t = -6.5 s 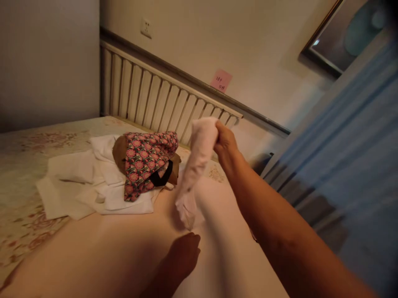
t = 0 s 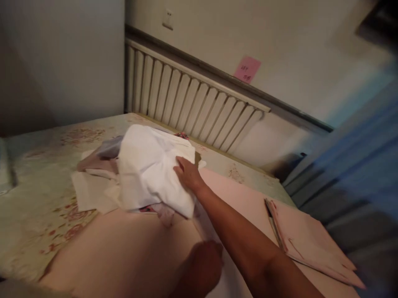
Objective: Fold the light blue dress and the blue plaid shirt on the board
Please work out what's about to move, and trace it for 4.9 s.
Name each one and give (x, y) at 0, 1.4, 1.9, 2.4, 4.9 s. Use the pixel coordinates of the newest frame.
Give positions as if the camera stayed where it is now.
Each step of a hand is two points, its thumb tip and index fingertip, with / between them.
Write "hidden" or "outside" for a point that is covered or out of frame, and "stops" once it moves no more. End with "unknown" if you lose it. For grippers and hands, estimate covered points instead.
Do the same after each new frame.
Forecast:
peach pink garment: (311, 242) hidden hidden (212, 134) (195, 201)
white pinstriped shirt: hidden hidden (311, 253) (311, 253) (209, 132)
left hand: (219, 259)/(222, 256) (218, 253)/(220, 241) (220, 259)/(221, 254) (217, 259)/(219, 254) (217, 254)/(220, 247)

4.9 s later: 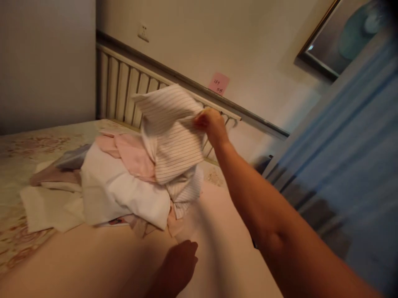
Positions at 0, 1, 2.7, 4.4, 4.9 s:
white pinstriped shirt: (175, 141) (99, 132) stops
right hand: (204, 112)/(196, 115) (258, 240)/(258, 234) unknown

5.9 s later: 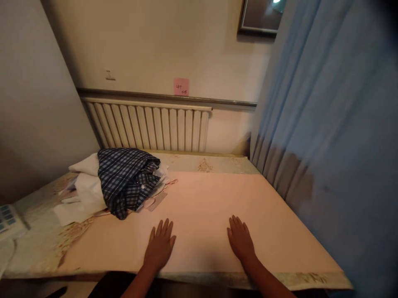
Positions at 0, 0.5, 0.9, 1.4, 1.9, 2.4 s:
left hand: (173, 236)/(172, 223) (177, 244)/(177, 229) stops
right hand: (230, 229)/(230, 219) (226, 239)/(226, 227) (230, 267)/(227, 246) (253, 271)/(243, 256) (267, 273)/(253, 256) (269, 268)/(256, 254)

